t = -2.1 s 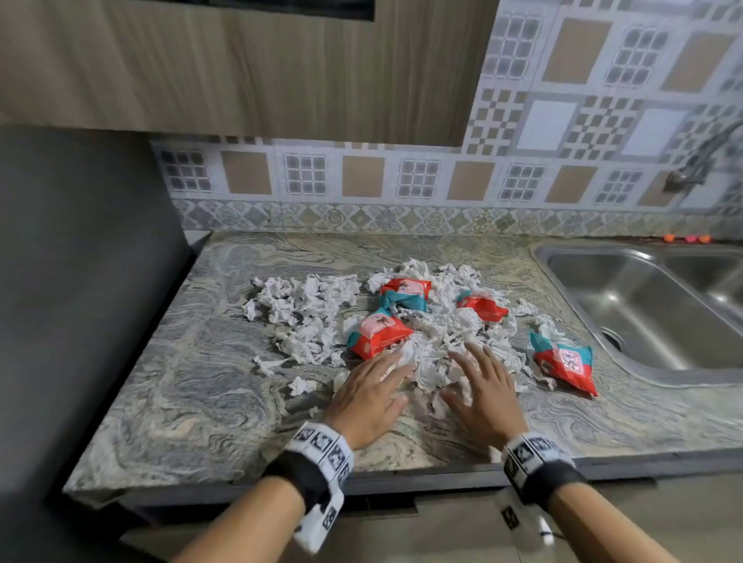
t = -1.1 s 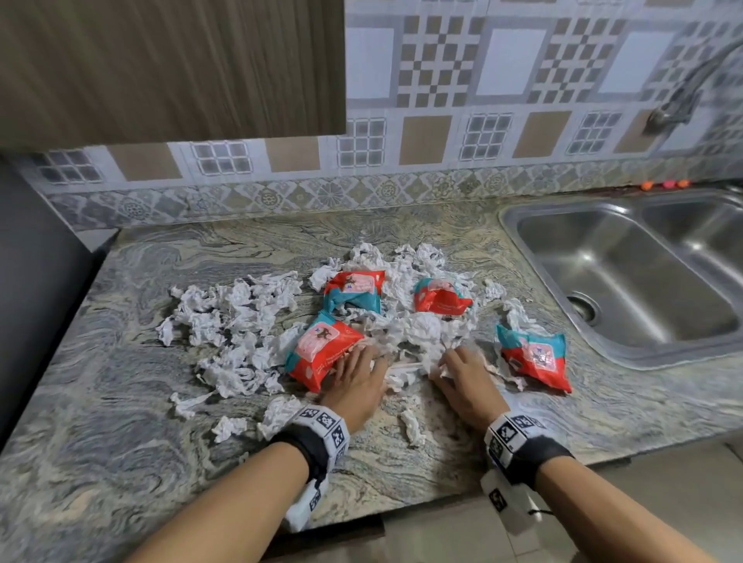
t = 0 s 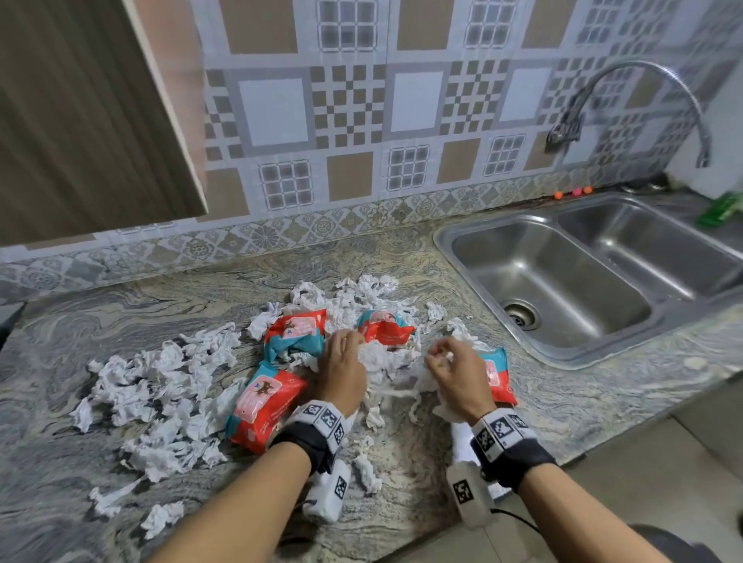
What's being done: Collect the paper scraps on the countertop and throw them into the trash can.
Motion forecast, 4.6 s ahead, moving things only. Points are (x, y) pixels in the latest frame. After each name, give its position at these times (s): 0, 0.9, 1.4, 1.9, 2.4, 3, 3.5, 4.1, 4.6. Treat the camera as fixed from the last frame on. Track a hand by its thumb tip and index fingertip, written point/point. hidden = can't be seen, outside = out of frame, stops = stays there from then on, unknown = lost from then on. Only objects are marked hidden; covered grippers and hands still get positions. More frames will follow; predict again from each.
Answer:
bunch of white paper scraps: (358, 369) (342, 404) (333, 438) (335, 436) (331, 476) (362, 427) (381, 413) stops
bunch of white paper scraps: (432, 366) (438, 393) (416, 413) (449, 424) (436, 449) (468, 367) (455, 350) (437, 345) (506, 364)
red and teal wipes packet: (497, 376) (497, 376) (497, 376) (497, 376) (497, 376) (497, 376) (461, 376) (558, 395) (558, 395)
left hand: (352, 368)/(365, 346) (352, 378)/(355, 367) (320, 424)/(349, 401) (325, 412)/(353, 401) (356, 490)/(367, 424) (379, 401)/(375, 397) (382, 411)/(401, 389) (376, 407)/(394, 377) (379, 409)/(398, 382)
right hand: (423, 358)/(425, 355) (439, 355)/(427, 354) (406, 415)/(400, 395) (452, 416)/(443, 404) (412, 461)/(422, 426) (457, 347)/(455, 344) (450, 347)/(444, 344) (426, 343)/(431, 341) (493, 358)/(490, 346)

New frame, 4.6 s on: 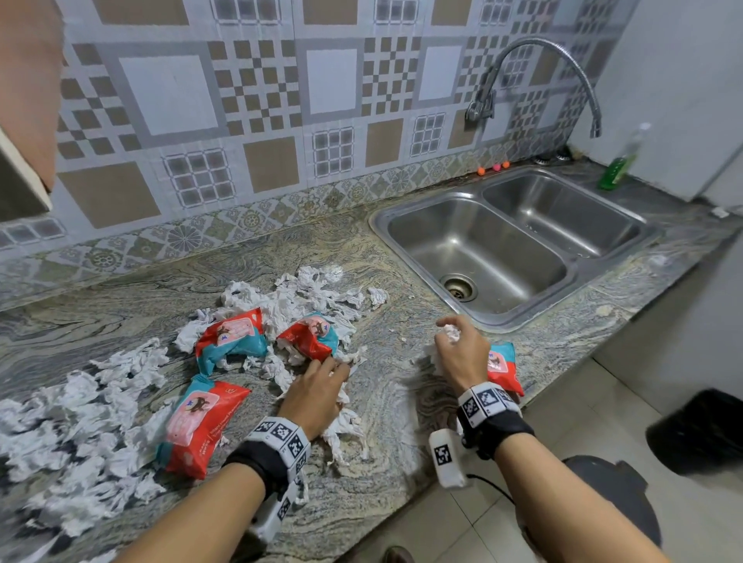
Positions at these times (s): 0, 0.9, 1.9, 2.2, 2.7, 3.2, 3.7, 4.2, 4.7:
bunch of white paper scraps: (337, 406) (323, 407) (299, 385) (309, 393) (316, 411) (322, 387) (338, 373) (310, 366) (309, 381)
bunch of white paper scraps: (448, 337) (391, 344) (372, 299) (385, 295) (380, 338) (397, 302) (394, 357) (404, 312) (362, 367)
crumpled red and teal wipes packet: (309, 337) (309, 337) (334, 323) (344, 314) (351, 323) (351, 323) (351, 323) (362, 326) (361, 319)
left hand: (331, 402)/(347, 371) (308, 402)/(328, 377) (289, 375)/(280, 355) (296, 389)/(297, 361) (341, 398)/(315, 367) (300, 387)/(327, 352) (318, 368)/(340, 342) (313, 370)/(309, 346) (292, 394)/(304, 373)
right hand: (435, 333)/(432, 322) (392, 356)/(379, 340) (367, 289)/(360, 292) (382, 281)/(375, 287) (366, 357)/(377, 340) (392, 291)/(386, 291) (376, 379)/(383, 343) (388, 310)/(391, 320) (351, 366)/(338, 353)

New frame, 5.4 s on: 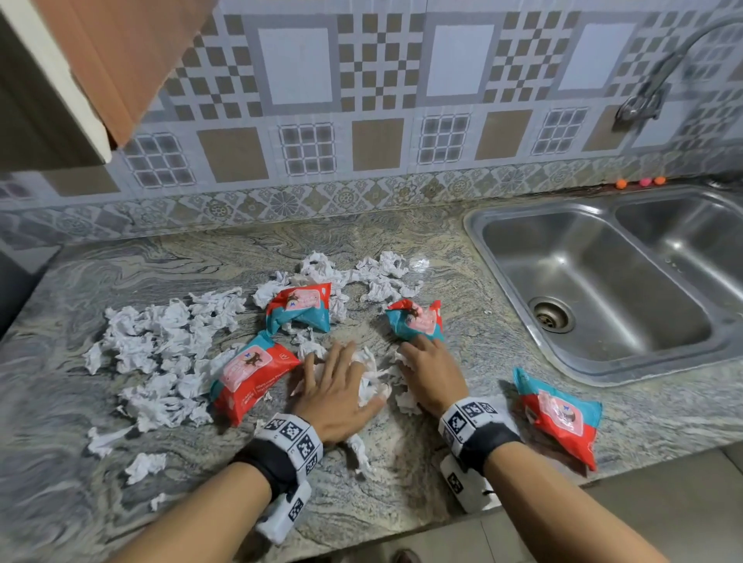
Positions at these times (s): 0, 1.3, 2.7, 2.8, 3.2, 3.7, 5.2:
bunch of white paper scraps: (362, 383) (367, 355) (270, 458) (267, 457) (242, 441) (176, 477) outside
bunch of white paper scraps: (409, 374) (504, 311) (351, 423) (345, 430) (342, 426) (303, 440) outside
left hand: (382, 403)/(363, 363) (379, 343)/(375, 345) (292, 476)/(297, 428) (278, 478)/(293, 435) (244, 462)/(247, 423) (203, 486)/(199, 450) outside
right hand: (397, 360)/(399, 352) (507, 296)/(500, 303) (340, 431)/(340, 426) (327, 447)/(338, 439) (340, 450)/(340, 408) (302, 455)/(285, 434) outside

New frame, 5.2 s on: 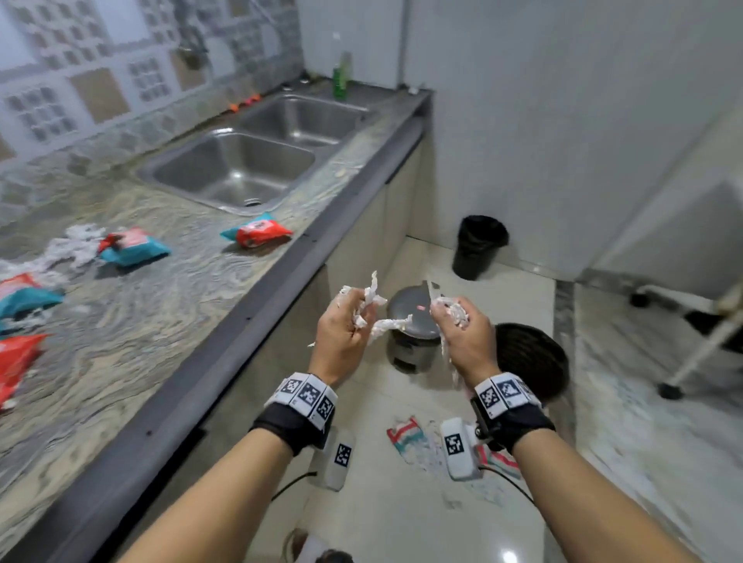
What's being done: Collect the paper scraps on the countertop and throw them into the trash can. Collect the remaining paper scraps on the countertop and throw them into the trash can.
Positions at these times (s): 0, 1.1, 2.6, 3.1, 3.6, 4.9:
bunch of white paper scraps: (365, 309) (573, 291) hidden hidden hidden hidden
bunch of white paper scraps: (450, 313) (629, 317) hidden hidden hidden hidden
red and teal wipes packet: (14, 362) (14, 362) (14, 362) (14, 362) (14, 362) (37, 334)
left hand: (383, 308)/(382, 311) (580, 291)/(573, 295) unknown
right hand: (445, 308)/(449, 318) (619, 307)/(619, 314) unknown

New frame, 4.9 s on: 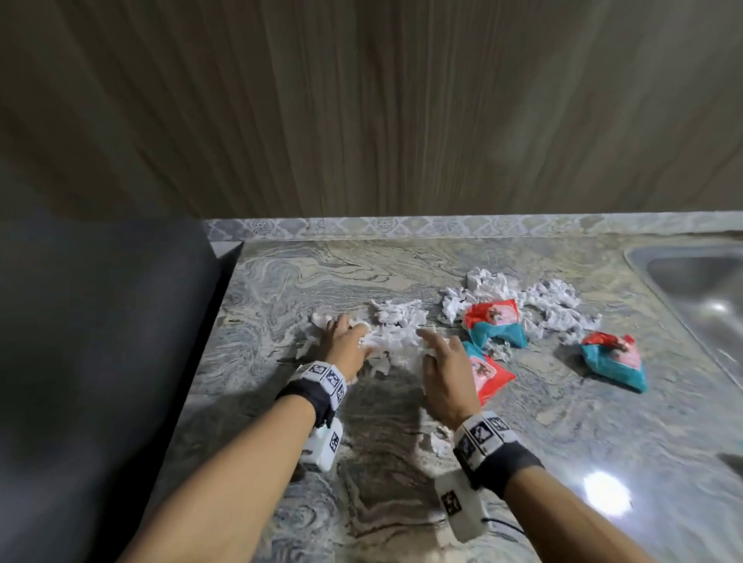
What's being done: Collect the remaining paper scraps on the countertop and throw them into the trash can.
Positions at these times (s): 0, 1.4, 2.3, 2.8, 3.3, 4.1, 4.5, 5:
bunch of white paper scraps: (348, 334) (293, 353) (328, 389) (337, 373) (287, 411) (363, 449) (379, 466) (385, 455)
bunch of white paper scraps: (409, 344) (388, 356) (439, 411) (436, 381) (348, 381) (465, 429) (463, 451) (527, 444)
red and teal wipes packet: (485, 371) (520, 380) stops
left hand: (369, 350)/(368, 342) (321, 357)/(304, 351) (347, 389)/(347, 373) (332, 369)/(320, 354) (298, 407)/(301, 388) (381, 439)/(379, 421) (378, 474)/(381, 441) (370, 449)/(370, 436)
right hand: (430, 356)/(419, 331) (373, 364)/(378, 351) (428, 417)/(425, 389) (425, 375)/(427, 367) (343, 397)/(327, 377) (452, 446)/(451, 413) (457, 465)/(453, 446) (524, 452)/(510, 434)

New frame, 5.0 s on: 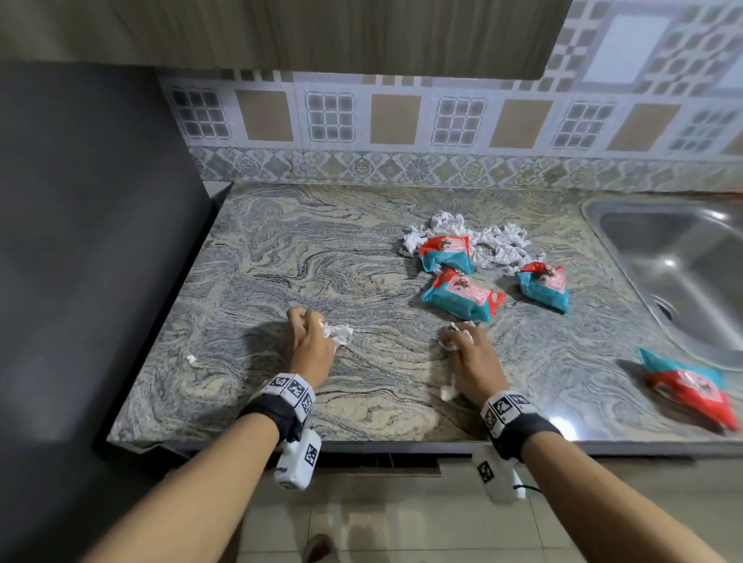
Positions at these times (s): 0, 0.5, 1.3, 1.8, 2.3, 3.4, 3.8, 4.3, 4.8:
bunch of white paper scraps: (331, 334) (338, 341) (263, 348) (233, 344) (279, 353) (357, 350) (379, 354) (384, 302) (426, 242)
bunch of white paper scraps: (453, 340) (466, 360) (422, 345) (302, 381) (401, 336) (478, 349) (485, 372) (528, 321) (474, 310)
red and teal wipes packet: (462, 296) (462, 296) (462, 296) (462, 296) (462, 296) (462, 296) (462, 296) (462, 296) (436, 305)
left hand: (323, 338)/(323, 327) (320, 346)/(330, 331) (254, 356)/(260, 346) (225, 356)/(225, 345) (261, 380)/(286, 354) (353, 350)/(364, 359) (388, 362)/(389, 359) (389, 300)/(389, 295) (432, 242)/(431, 243)
right hand: (450, 346)/(442, 334) (454, 365)/(458, 360) (409, 345)/(406, 333) (290, 395)/(282, 385) (400, 317)/(390, 315) (480, 328)/(471, 329) (470, 379)/(469, 358) (519, 306)/(519, 314) (461, 302)/(450, 301)

